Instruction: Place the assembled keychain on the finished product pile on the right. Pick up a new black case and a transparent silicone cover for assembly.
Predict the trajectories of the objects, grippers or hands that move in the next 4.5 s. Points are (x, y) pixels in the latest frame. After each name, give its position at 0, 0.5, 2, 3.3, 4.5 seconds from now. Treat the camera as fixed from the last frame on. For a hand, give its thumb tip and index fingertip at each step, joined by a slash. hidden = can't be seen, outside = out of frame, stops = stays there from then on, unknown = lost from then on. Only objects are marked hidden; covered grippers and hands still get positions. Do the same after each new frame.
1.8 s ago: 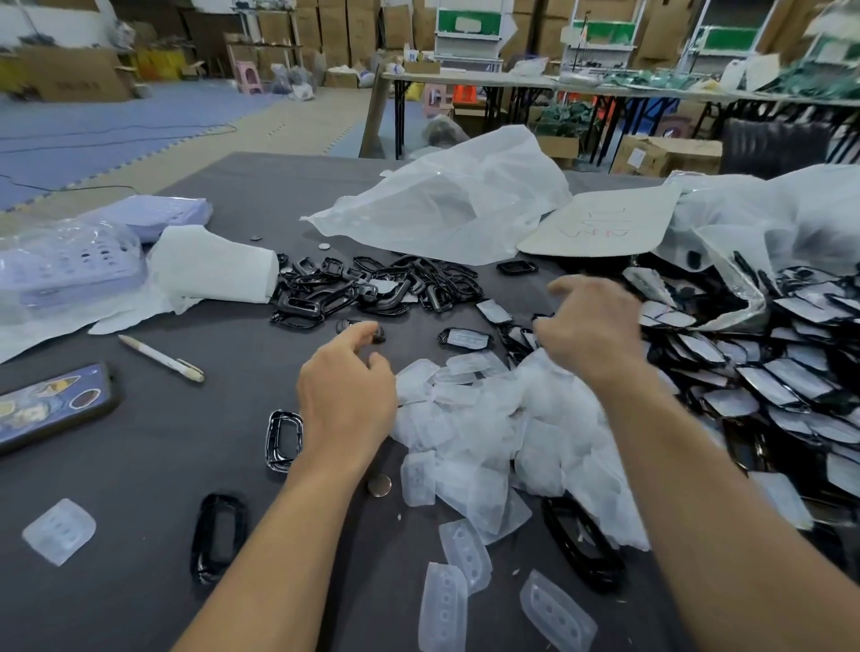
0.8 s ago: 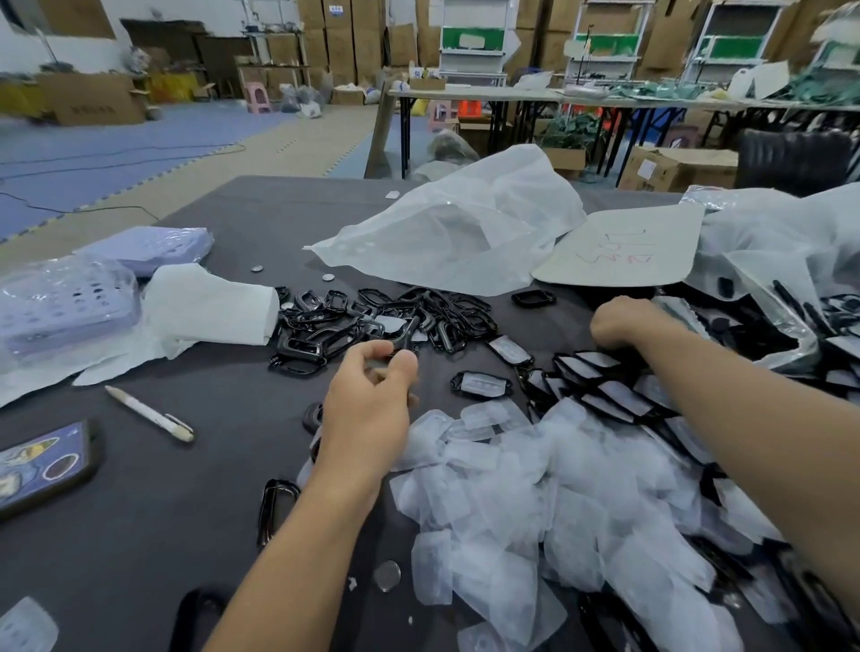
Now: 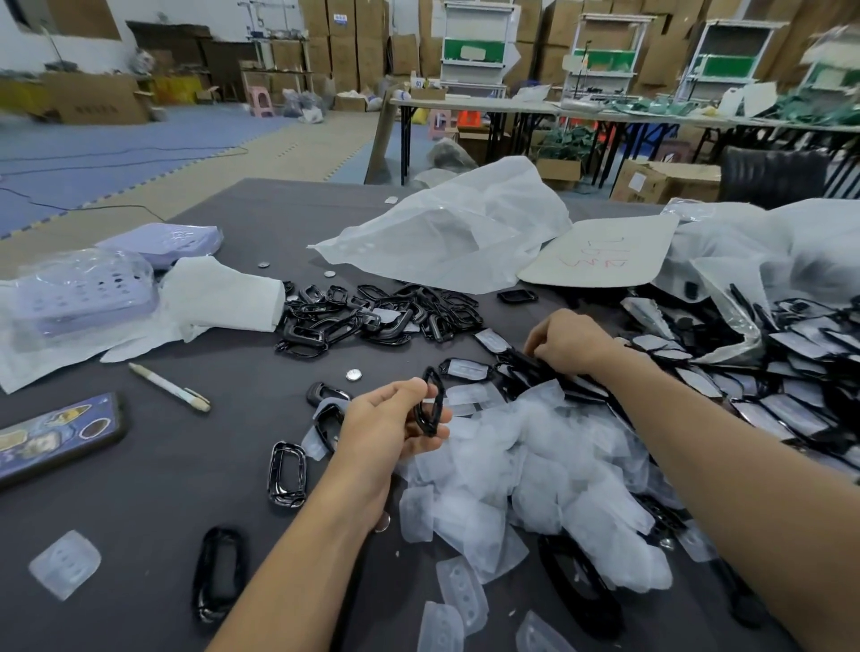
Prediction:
small black button insert: hidden hidden (460, 344) (458, 387) (448, 393)
left hand: (419, 383)/(435, 395) (415, 378)/(432, 390) (408, 398)/(426, 393) (419, 412)/(441, 378) (438, 409)/(420, 340)
right hand: (544, 348)/(525, 360) (532, 342)/(529, 346) (476, 350)/(466, 334) (476, 389)/(473, 394) (460, 397)/(465, 409)

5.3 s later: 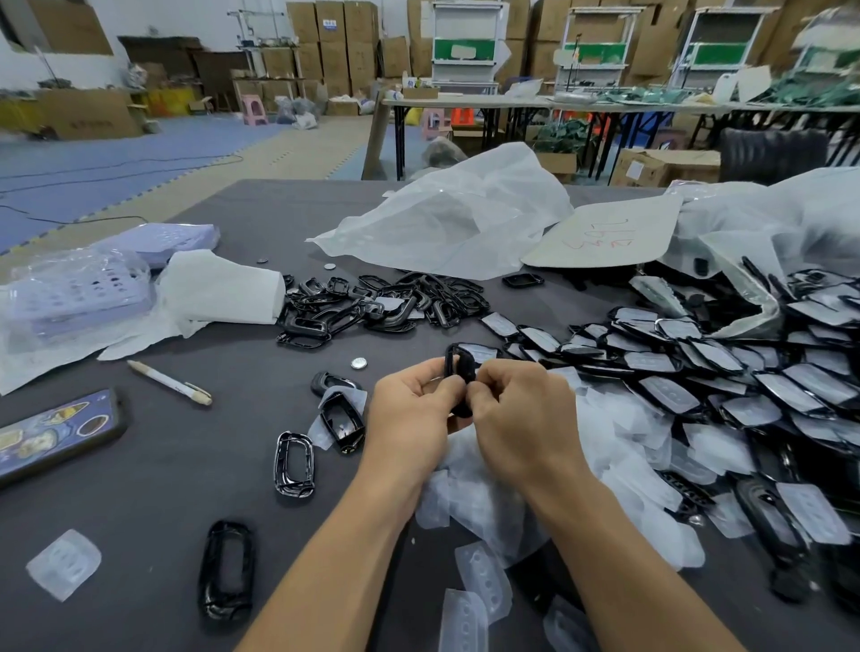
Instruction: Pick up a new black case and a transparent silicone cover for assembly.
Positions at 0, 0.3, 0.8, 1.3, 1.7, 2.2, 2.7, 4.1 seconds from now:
black oval key case frame: (460, 378) (463, 381) (468, 391) (454, 375) (454, 375) (469, 379) (495, 377) (486, 367)
small black button insert: (464, 371) (465, 373) (471, 386) (458, 371) (454, 371) (469, 378) (495, 371) (486, 364)
left hand: (459, 382)/(480, 368) (460, 380)/(479, 378) (476, 385)/(485, 376) (458, 373)/(461, 372) (453, 387)/(454, 366) (446, 375)/(455, 359) (440, 336)/(482, 357) (467, 365)/(465, 355)
right hand: (478, 379)/(485, 409) (479, 381)/(482, 404) (483, 392)/(499, 413) (472, 376)/(472, 383) (470, 377)/(474, 388) (477, 381)/(481, 365) (501, 367)/(506, 342) (494, 365)/(493, 343)

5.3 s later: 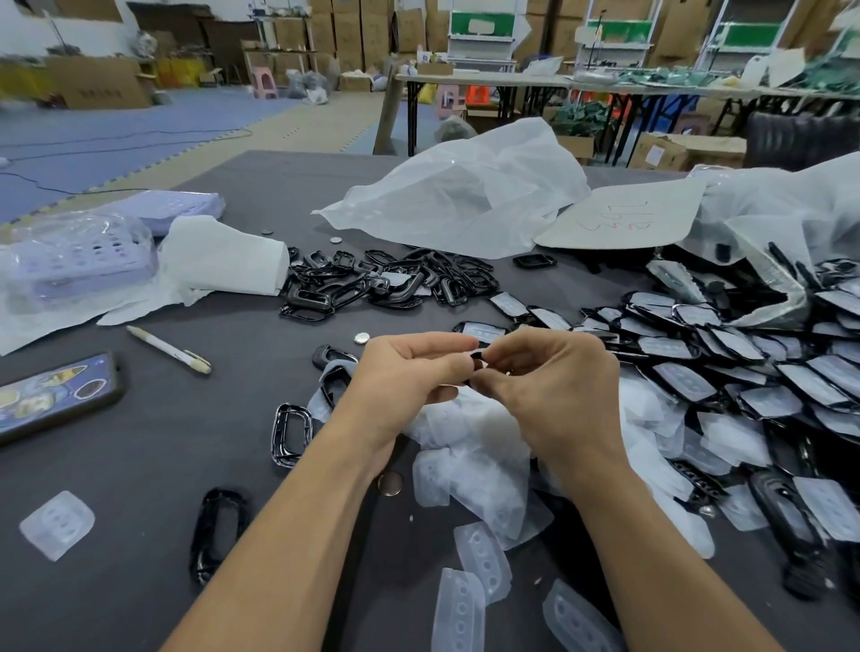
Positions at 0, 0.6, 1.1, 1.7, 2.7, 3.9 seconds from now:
black oval key case frame: (477, 360) (471, 352) (470, 346) (389, 329) (449, 360) (473, 372)
small black button insert: (477, 359) (471, 352) (470, 346) (389, 329) (449, 360) (473, 372)
transparent silicone cover: hidden hidden hidden hidden (477, 350) (475, 370)
left hand: (467, 363)/(476, 344) (451, 341)/(458, 328) (448, 342)/(450, 315) (389, 329)/(397, 327) (450, 351)/(468, 336) (480, 361)/(477, 339)
right hand: (460, 374)/(478, 356) (477, 346)/(472, 361) (479, 347)/(471, 364) (457, 391)/(445, 362) (482, 345)/(478, 336) (469, 357)/(476, 362)

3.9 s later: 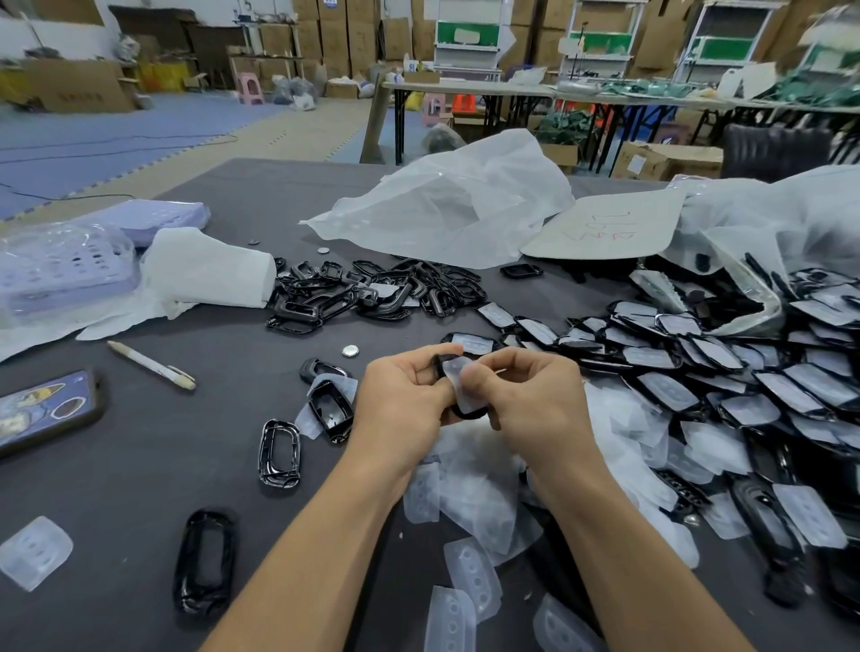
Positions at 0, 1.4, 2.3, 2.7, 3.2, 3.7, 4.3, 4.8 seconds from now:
black oval key case frame: (462, 384) (462, 367) (462, 370) (463, 374) stops
small black button insert: (462, 384) (462, 367) (462, 370) (463, 374) stops
transparent silicone cover: (464, 383) (461, 365) (460, 367) (462, 371) stops
left hand: (469, 373)/(465, 352) (443, 356)/(457, 346) (446, 365)/(457, 354) (449, 374)/(464, 360) (448, 375)/(459, 362) (453, 361)/(466, 354) (448, 348)/(458, 344) (442, 368)/(455, 361)
right hand: (457, 370)/(465, 375) (471, 367)/(477, 367) (474, 369)/(479, 367) (465, 374)/(468, 368) (465, 374)/(468, 366) (480, 378)/(474, 366) (486, 356)/(465, 354) (475, 376)/(469, 353)

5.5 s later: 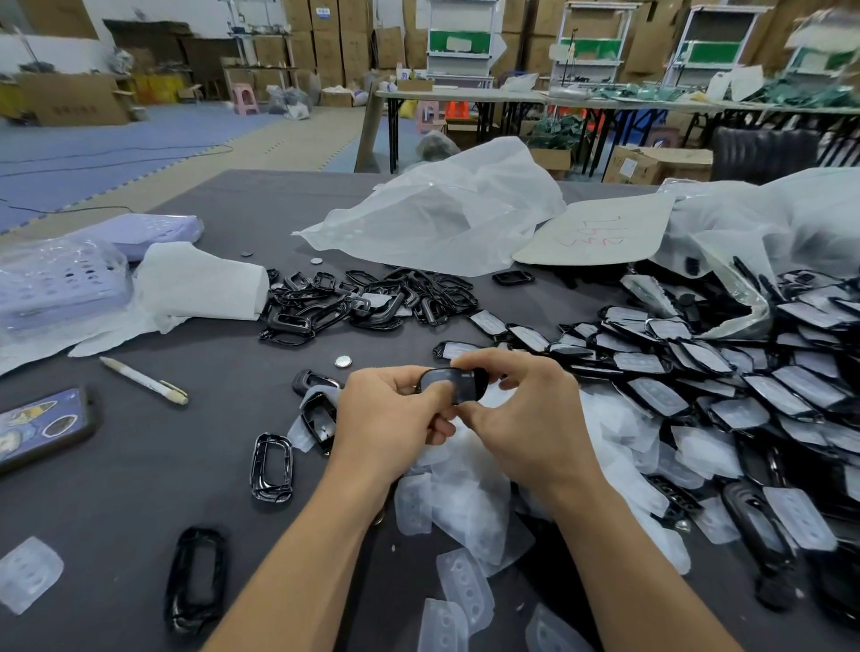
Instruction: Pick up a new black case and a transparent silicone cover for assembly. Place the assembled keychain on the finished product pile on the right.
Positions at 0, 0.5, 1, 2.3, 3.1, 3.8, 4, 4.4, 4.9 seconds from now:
glossy black key case shell: (320, 419) hidden hidden (382, 426) hidden hidden hidden hidden hidden
shiny black key case frame: (271, 468) (271, 468) (271, 468) (271, 468) (374, 408) (465, 355) (469, 335) (471, 333) (474, 344)
left hand: (446, 387)/(460, 388) (387, 350)/(401, 354) (326, 390)/(328, 335) (378, 345)/(402, 325) (272, 453)/(275, 432) (460, 378)/(490, 360) (452, 349)/(469, 344) (459, 347)/(455, 328) (464, 359)/(461, 337)
right hand: (456, 406)/(453, 360) (564, 361)/(611, 309) (492, 388)/(482, 371) (390, 394)/(383, 376) (335, 429)/(313, 411) (479, 359)/(478, 375) (602, 289)/(581, 299) (694, 303)/(693, 311) (662, 284)/(640, 288)

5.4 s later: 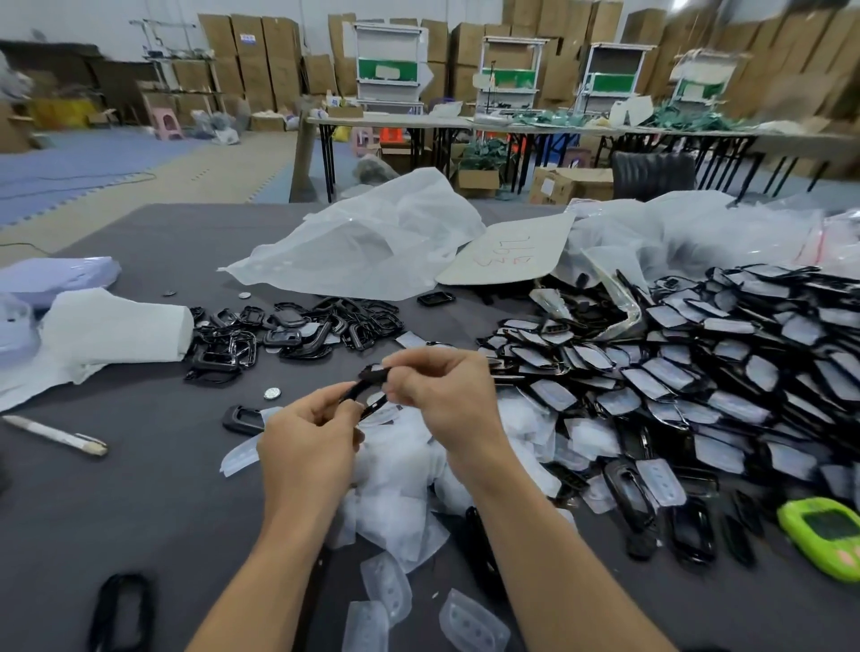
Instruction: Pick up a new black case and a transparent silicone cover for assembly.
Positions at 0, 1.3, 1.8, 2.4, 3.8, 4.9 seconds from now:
shiny black key case frame: (368, 389) (364, 409) (365, 401) (365, 398) (371, 437) (336, 400)
small black button insert: (378, 372) (379, 402) (379, 396) (432, 366) (382, 432) (347, 396)
left hand: (353, 401)/(360, 383) (373, 416)/(369, 392) (347, 417)/(359, 393) (347, 411)/(349, 392) (374, 417)/(379, 405) (338, 395)/(353, 392)
right hand: (390, 377)/(380, 367) (378, 416)/(382, 400) (389, 396)/(389, 384) (451, 369)/(445, 368) (367, 429)/(381, 407) (417, 382)/(405, 379)

